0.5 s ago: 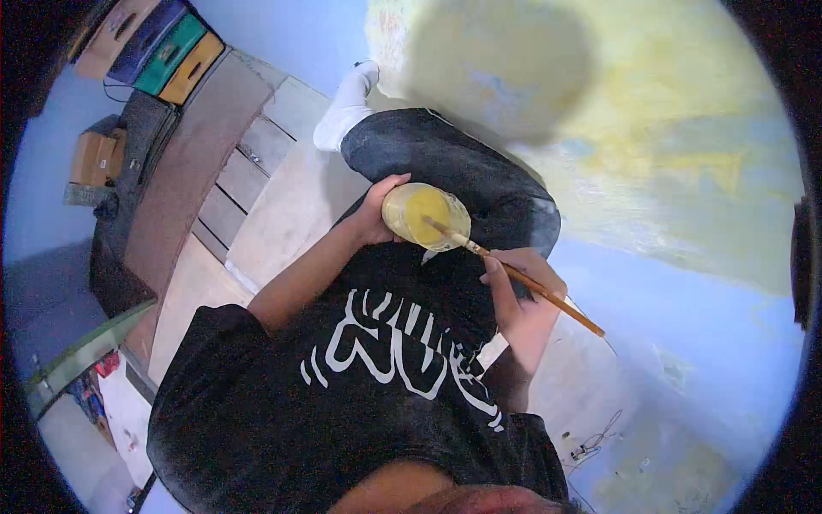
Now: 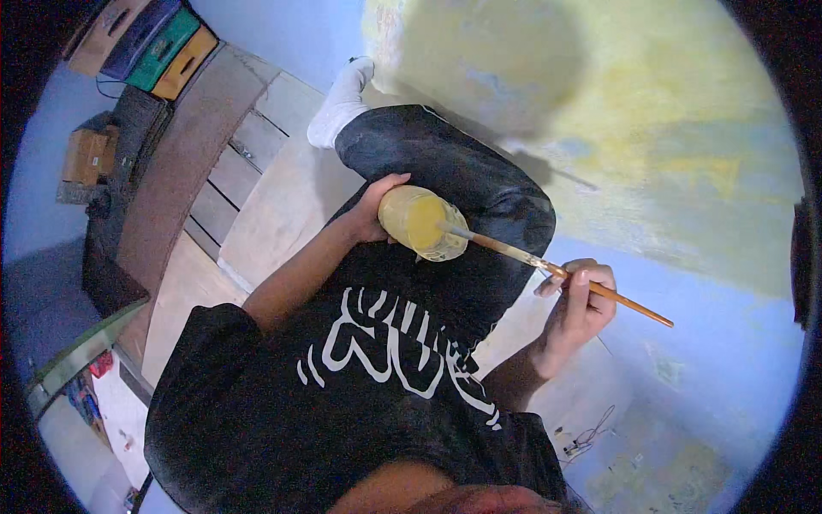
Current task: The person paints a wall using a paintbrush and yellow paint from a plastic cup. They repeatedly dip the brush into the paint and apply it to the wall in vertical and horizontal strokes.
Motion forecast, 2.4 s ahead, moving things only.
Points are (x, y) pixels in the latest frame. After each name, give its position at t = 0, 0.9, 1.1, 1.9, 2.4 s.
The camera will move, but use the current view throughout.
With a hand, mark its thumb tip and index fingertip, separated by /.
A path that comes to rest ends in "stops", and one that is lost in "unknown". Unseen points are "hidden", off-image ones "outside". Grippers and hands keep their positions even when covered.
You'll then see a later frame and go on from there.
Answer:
long paintbrush with orange handle: (557, 271) (576, 282) (578, 285) (571, 302) (569, 302)
right hand: (580, 267)/(573, 273) (609, 278)/(600, 291) (605, 282)/(598, 293) (589, 313)/(600, 305) (580, 311)/(589, 302)

